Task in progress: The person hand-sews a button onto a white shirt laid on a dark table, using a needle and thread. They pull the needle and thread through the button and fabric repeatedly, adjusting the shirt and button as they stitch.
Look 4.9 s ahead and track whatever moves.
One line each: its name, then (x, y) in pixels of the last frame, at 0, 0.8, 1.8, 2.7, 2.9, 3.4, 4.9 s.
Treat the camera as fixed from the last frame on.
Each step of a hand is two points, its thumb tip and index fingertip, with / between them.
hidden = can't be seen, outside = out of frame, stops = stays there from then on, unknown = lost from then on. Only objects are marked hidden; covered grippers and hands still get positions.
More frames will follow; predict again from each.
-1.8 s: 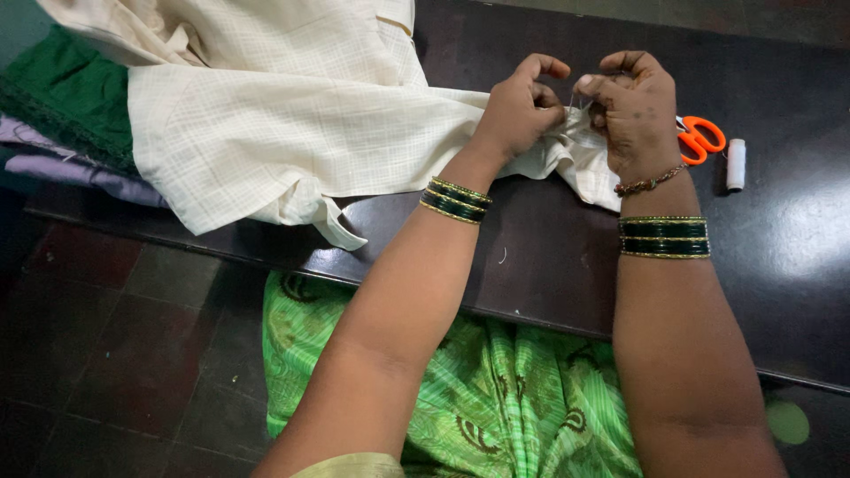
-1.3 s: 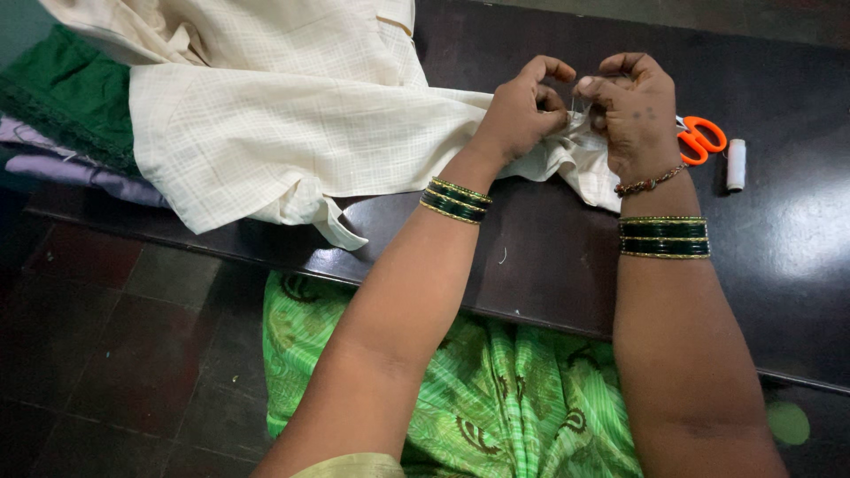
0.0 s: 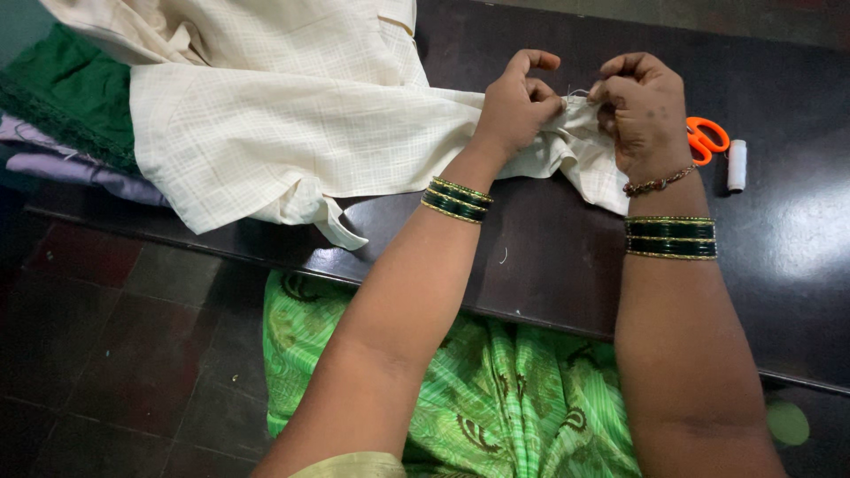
sewing needle with white thread: (588, 94) (566, 92) (563, 91) (568, 102) (571, 99) (586, 90) (601, 76)
right hand: (602, 88)/(605, 69) (575, 117)/(573, 104) (595, 92)/(594, 89) (570, 97)/(568, 97) (574, 92)/(571, 91) (586, 80)/(582, 86) (609, 63)/(599, 71)

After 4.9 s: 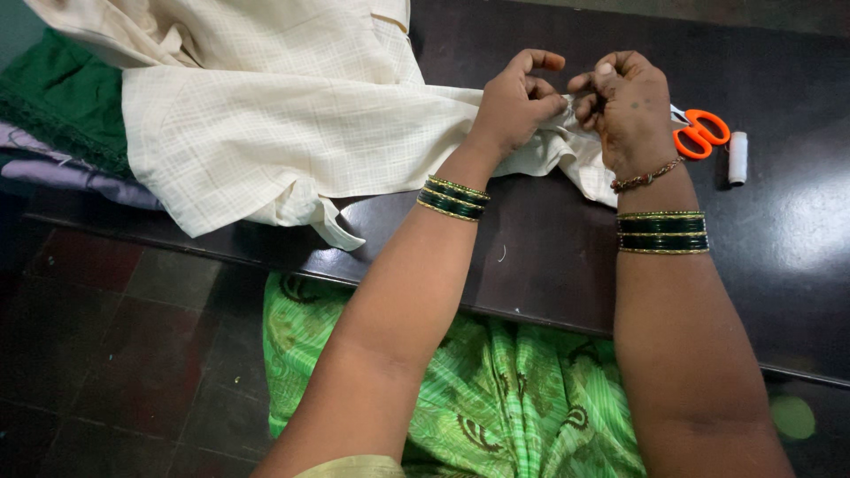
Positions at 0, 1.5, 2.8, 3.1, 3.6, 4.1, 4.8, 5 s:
sewing needle with white thread: (596, 72) (613, 63) (641, 54) (649, 50) (673, 45) (688, 43) (696, 50) (700, 52)
left hand: (562, 102)/(557, 65) (561, 103)/(556, 72) (561, 105)/(554, 74) (561, 105)/(554, 74) (559, 108)/(552, 76) (558, 107)/(553, 76) (559, 110)/(552, 87) (563, 116)/(565, 107)
right hand: (604, 58)/(595, 66) (622, 49)/(611, 55) (649, 41)/(636, 47) (655, 39)/(641, 44) (679, 34)/(667, 41) (697, 33)/(685, 38) (707, 49)/(701, 45) (714, 50)/(707, 49)

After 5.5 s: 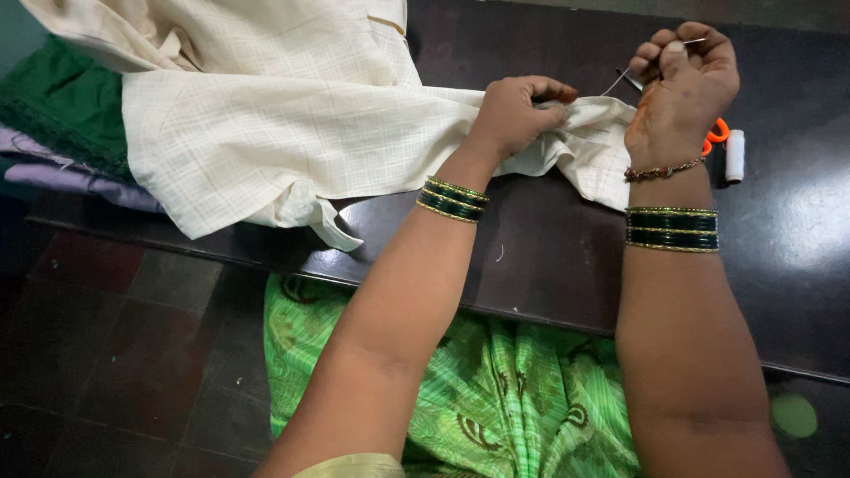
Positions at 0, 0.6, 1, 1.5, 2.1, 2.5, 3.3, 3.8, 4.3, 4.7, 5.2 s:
sewing needle with white thread: (691, 41) (646, 48) (607, 71) (594, 76) (596, 74) (598, 68) (590, 72) (604, 54) (601, 46) (595, 51) (580, 65)
left hand: (563, 114)/(573, 93) (555, 101)/(563, 87) (556, 102)/(564, 89) (554, 98)/(563, 81) (555, 95)/(565, 74) (559, 93)/(563, 89) (561, 94)/(566, 71) (561, 92)/(561, 94) (554, 79)/(553, 86) stops
right hand: (674, 35)/(686, 25) (644, 42)/(642, 40) (610, 67)/(602, 70) (602, 69)/(594, 74) (602, 64)/(587, 71) (604, 59)/(591, 64) (594, 68)/(581, 72) (609, 49)/(598, 53) (594, 58)/(610, 36) (590, 62)/(586, 63) (555, 90)/(572, 78)

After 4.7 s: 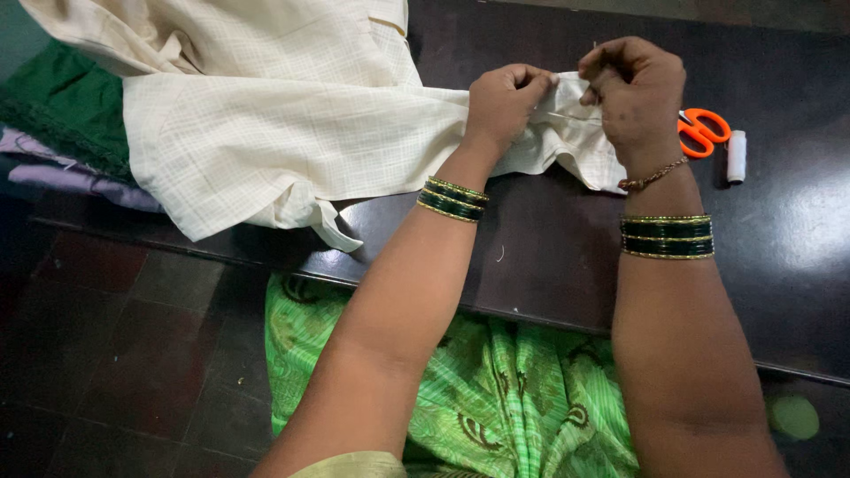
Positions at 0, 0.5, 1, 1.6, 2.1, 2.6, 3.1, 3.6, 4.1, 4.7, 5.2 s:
sewing needle with white thread: (594, 50) (578, 65) (571, 71) (561, 80) (561, 82) (560, 79) (578, 68) (564, 77) stops
left hand: (548, 76)/(553, 83) (552, 74)/(551, 82) (548, 74)/(550, 80) (556, 81)/(552, 86) (557, 82)/(553, 84) (550, 78)/(555, 80) (551, 79)/(552, 79) (556, 82)/(562, 82) (560, 102)/(551, 107) (555, 84)/(558, 86) (552, 84)/(558, 94)
right hand: (588, 62)/(584, 62) (554, 91)/(570, 78) (569, 84)/(574, 83) (567, 79)/(569, 80) (567, 80)/(571, 87) (566, 79)/(570, 77) (587, 70)/(581, 61) (566, 85)/(572, 78) (574, 80)/(583, 78) (571, 82)/(580, 78) (576, 77)/(580, 78)

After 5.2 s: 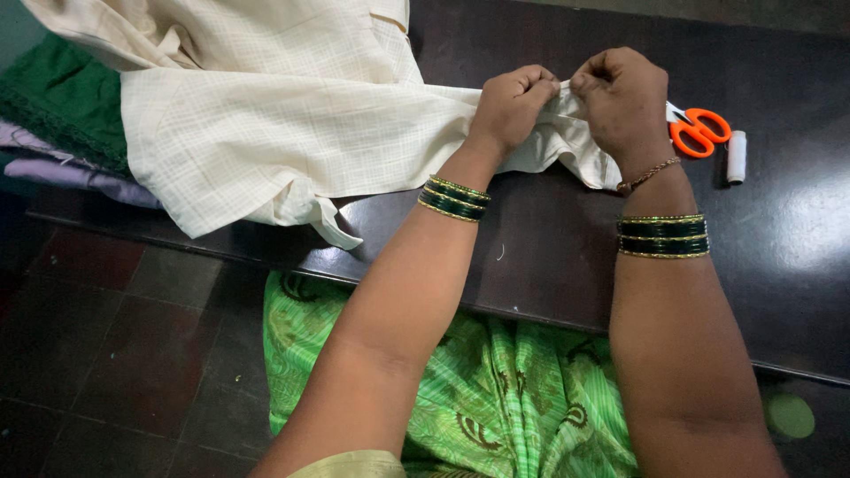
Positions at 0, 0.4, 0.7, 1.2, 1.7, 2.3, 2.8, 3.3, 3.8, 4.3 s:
sewing needle with white thread: (571, 80) (567, 81) (573, 75) (580, 74) (584, 81) (603, 54) (591, 54) (569, 71) (563, 74) (563, 77)
left hand: (553, 82)/(560, 93) (558, 89)/(558, 103) (559, 87)/(564, 97) (564, 82)/(574, 85) (564, 77)/(572, 70) (561, 76)/(565, 75) (554, 72)/(556, 68) stops
right hand: (577, 76)/(582, 78) (574, 74)/(580, 76) (578, 77)/(578, 80) (580, 79)/(574, 81) (566, 93)/(559, 86) (619, 50)/(604, 47) (605, 49)/(598, 47) (580, 74)/(578, 69) (570, 83)/(573, 81) (569, 86)/(568, 83)

